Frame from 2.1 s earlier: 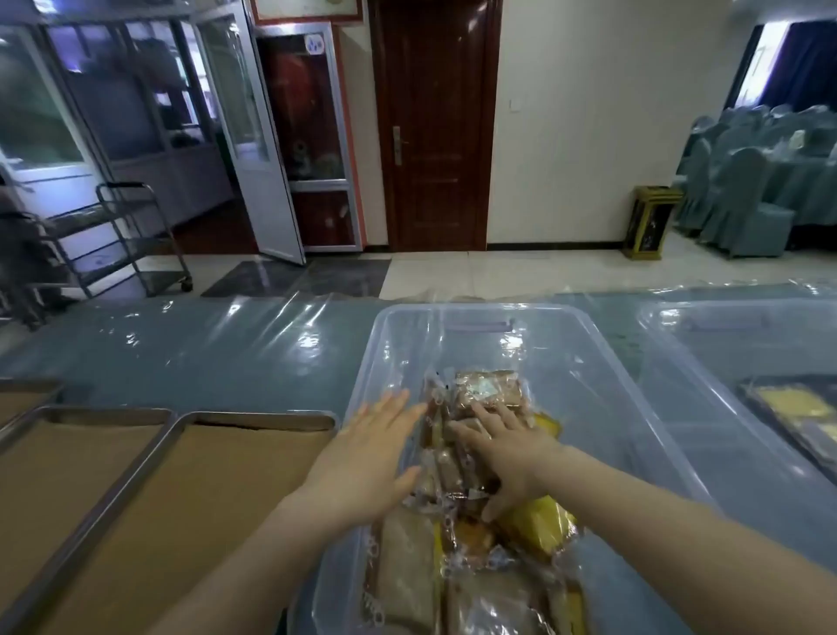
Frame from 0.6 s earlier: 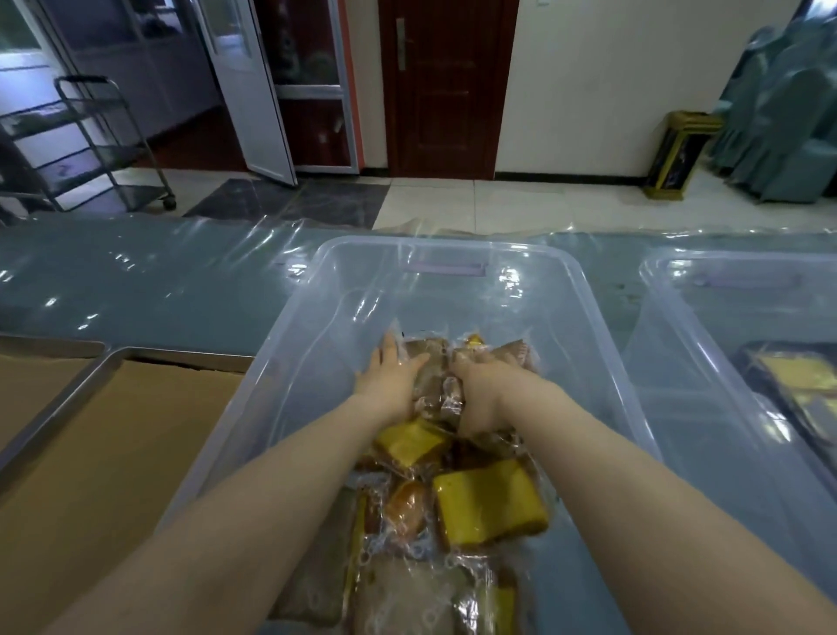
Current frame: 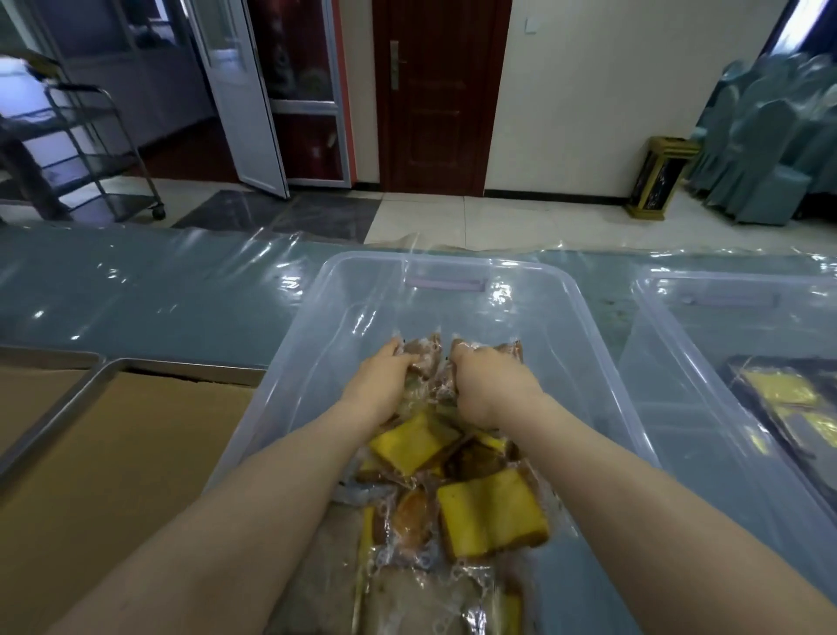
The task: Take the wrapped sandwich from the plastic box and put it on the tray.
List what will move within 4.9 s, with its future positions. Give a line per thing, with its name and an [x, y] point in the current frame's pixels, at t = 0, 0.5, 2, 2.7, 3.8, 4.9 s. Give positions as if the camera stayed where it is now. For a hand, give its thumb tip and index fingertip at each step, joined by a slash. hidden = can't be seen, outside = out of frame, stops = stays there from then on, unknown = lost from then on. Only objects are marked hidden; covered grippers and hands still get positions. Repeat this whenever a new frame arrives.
bunch of wrapped brown sandwiches: [418, 367] [241, 295] outside outside stops
bunch of wrapped brown sandwiches: [477, 367] [357, 301] [116, 543] stops
wrapped brown sandwich: [425, 602] [425, 602] [425, 602] [425, 602] [425, 602] [438, 548]
left hand: [408, 370]/[421, 353] [194, 273]/[205, 231] outside outside/[20, 579] [211, 570]/[241, 463] [337, 494]/[343, 475]
right hand: [470, 387]/[456, 365] [354, 361]/[349, 286] [172, 525]/[204, 478] [148, 575]/[120, 543] [360, 525]/[335, 502] [437, 516]/[423, 480]

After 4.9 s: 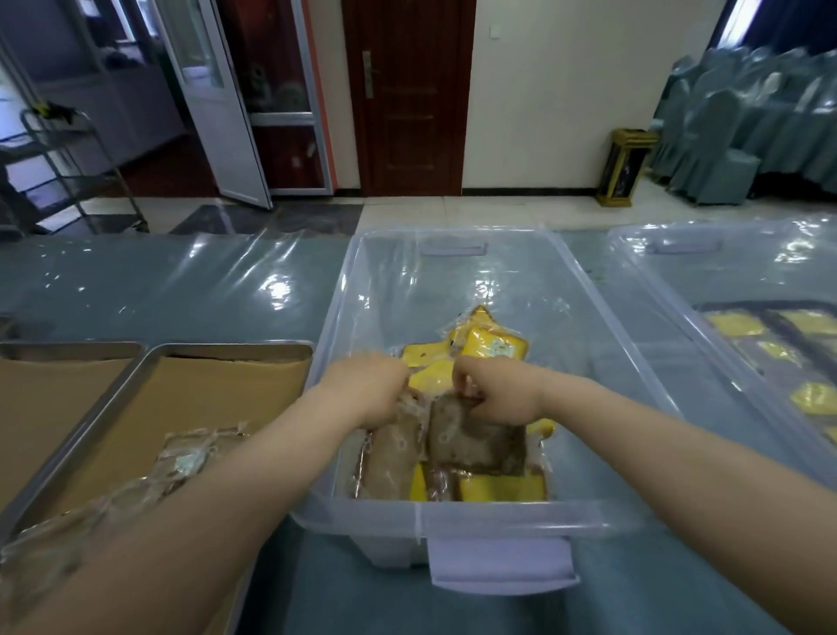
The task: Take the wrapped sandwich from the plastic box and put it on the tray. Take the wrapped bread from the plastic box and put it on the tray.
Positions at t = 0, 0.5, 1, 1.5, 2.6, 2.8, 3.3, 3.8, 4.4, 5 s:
wrapped brown sandwich: [390, 452] [265, 292] [19, 493] [22, 557] hidden hidden hidden hidden hidden hidden
wrapped brown sandwich: [476, 435] [376, 270] [148, 505] [159, 536] hidden hidden hidden hidden hidden [232, 481]
bunch of wrapped yellow sandwiches: hidden [394, 461] [394, 461] [394, 461] [394, 461] [394, 461] [404, 486] [433, 406] [453, 404] [447, 383]
bunch of wrapped yellow sandwiches: [501, 488] [501, 488] [501, 488] [501, 488] [501, 488] [501, 488] [510, 490] [515, 388] [516, 361] [486, 346]
left hand: [393, 402]/[395, 389] [221, 267]/[204, 255] outside [9, 523]/outside [409, 367]/[422, 319] [415, 379]/[423, 327] [421, 437]/[438, 411] [433, 357]/[430, 350] [461, 414]/[431, 347] [453, 391]/[411, 372]
right hand: [472, 413]/[458, 389] [401, 266]/[393, 236] [131, 463]/[99, 463] [116, 496]/[127, 446] [505, 410]/[486, 369] [507, 427]/[504, 401] [514, 482]/[491, 446] [512, 372]/[517, 360] [525, 344]/[520, 344] [489, 371]/[495, 304]

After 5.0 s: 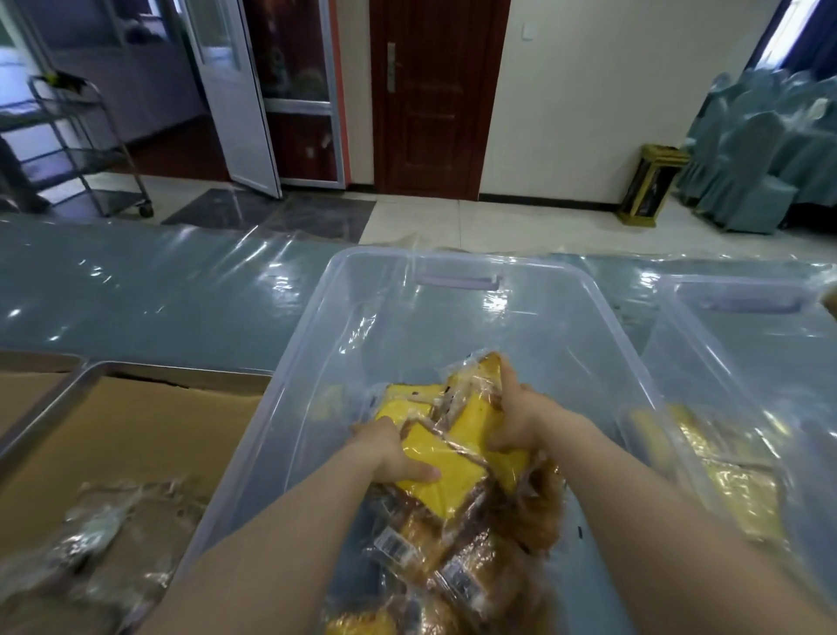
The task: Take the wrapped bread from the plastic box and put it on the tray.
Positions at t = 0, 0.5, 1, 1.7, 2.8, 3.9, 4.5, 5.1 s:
bunch of wrapped yellow sandwiches: [432, 465] [421, 434] [418, 372] [406, 433] [292, 199] outside outside outside
bunch of wrapped yellow sandwiches: [487, 419] [482, 415] [512, 384] [501, 395] [353, 218] outside outside outside
left hand: [439, 474]/[391, 433] [425, 437]/[387, 379] [395, 360]/[402, 333] [423, 501]/[423, 399] [205, 187]/[188, 99] outside outside outside
right hand: [488, 447]/[503, 356] [490, 423]/[495, 388] [543, 372]/[534, 350] [525, 377]/[518, 355] [379, 266]/[407, 194] outside outside outside

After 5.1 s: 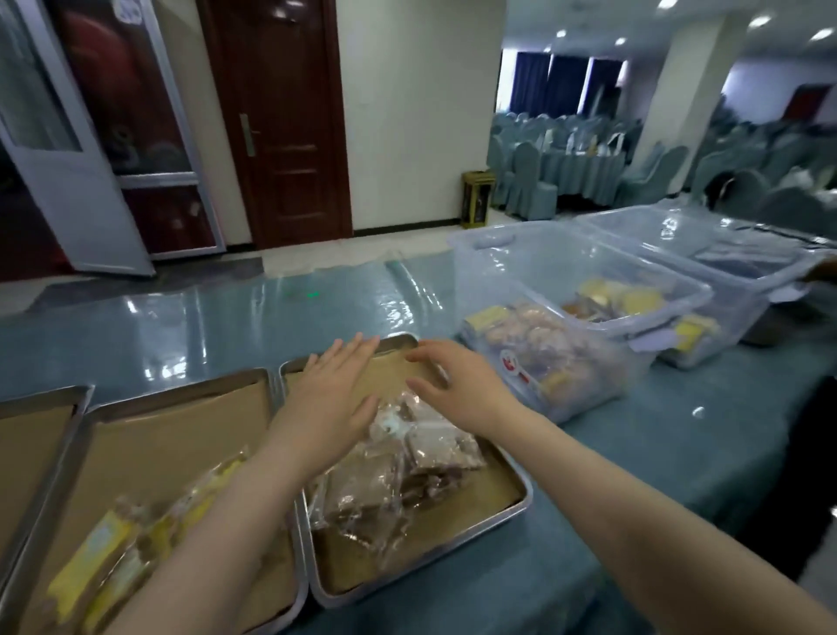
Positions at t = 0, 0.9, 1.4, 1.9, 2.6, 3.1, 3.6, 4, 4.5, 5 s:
wrapped yellow sandwich with a dark spot: [487, 317] [487, 317] [487, 317] [484, 319] [515, 271] [578, 220] [376, 334] [228, 470] [238, 482] [309, 433]
left hand: [380, 384]/[376, 322] [552, 285]/[548, 254] [541, 272]/[502, 243] [525, 278]/[497, 244] [523, 281]/[495, 248] [533, 244]/[536, 261] [326, 371]/[342, 386] [182, 517]/[204, 515] [188, 501]/[162, 478] [376, 366]/[362, 318]
right hand: [408, 379]/[406, 355] [584, 269]/[575, 265] [528, 269]/[521, 267] [489, 315]/[492, 309] [516, 263]/[503, 253] [574, 206]/[570, 188] [381, 319]/[368, 289] [285, 426]/[271, 390] [291, 444]/[276, 410] [410, 357]/[383, 325]

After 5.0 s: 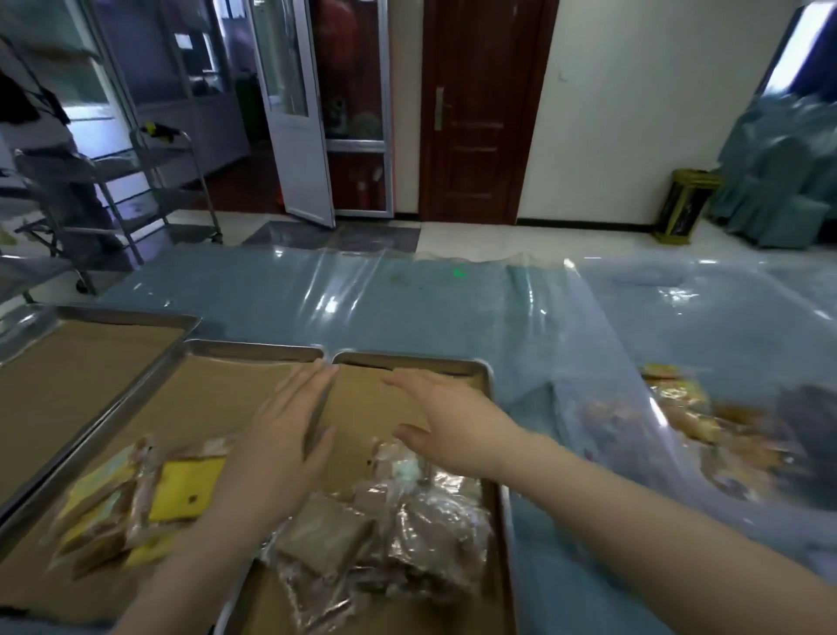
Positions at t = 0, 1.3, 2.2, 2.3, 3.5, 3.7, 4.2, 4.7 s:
bunch of wrapped bread rolls: hidden [629, 407] [609, 405] [610, 406] [654, 347] [676, 307] [537, 310] outside
bunch of wrapped bread rolls: hidden [733, 407] [726, 402] [726, 404] [780, 365] [824, 346] [733, 319] outside
left hand: [339, 421]/[338, 356] [721, 446]/[659, 385] [635, 428]/[637, 395] [642, 434]/[639, 390] [678, 328]/[665, 310] [713, 303]/[714, 277] [570, 307]/[573, 278] outside
right hand: [391, 424]/[381, 367] [710, 418]/[694, 395] [700, 422]/[685, 396] [700, 431]/[688, 401] [752, 345]/[730, 343] [772, 323]/[740, 308] [667, 289]/[642, 246] [75, 422]/[18, 383]

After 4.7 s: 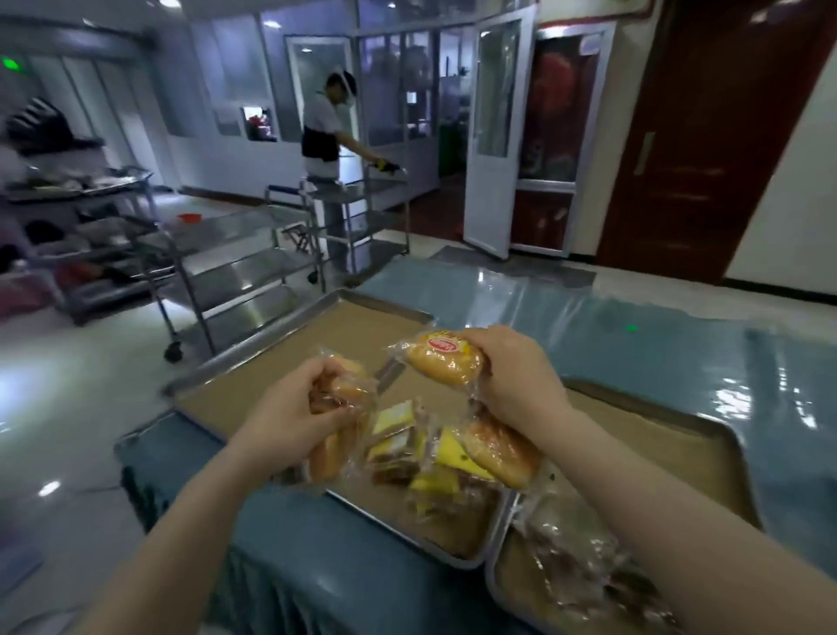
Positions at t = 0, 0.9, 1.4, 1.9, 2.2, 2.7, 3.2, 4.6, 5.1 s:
bunch of wrapped bread rolls: [335, 419] [174, 385] [243, 392] [239, 391] [243, 386] [243, 386] hidden hidden hidden
bunch of wrapped bread rolls: [471, 403] [286, 383] [259, 390] [257, 395] [244, 376] [244, 376] hidden hidden hidden
left hand: [360, 414]/[353, 383] [189, 369]/[186, 353] [251, 390]/[259, 369] [238, 402]/[263, 359] [265, 361]/[287, 324] [371, 375]/[400, 351] [618, 431]/[659, 398] outside outside
right hand: [473, 368]/[448, 334] [308, 381]/[305, 375] [280, 388]/[305, 363] [262, 412]/[287, 388] [290, 366]/[307, 347] [414, 394]/[427, 380] [719, 467]/[713, 448] outside outside

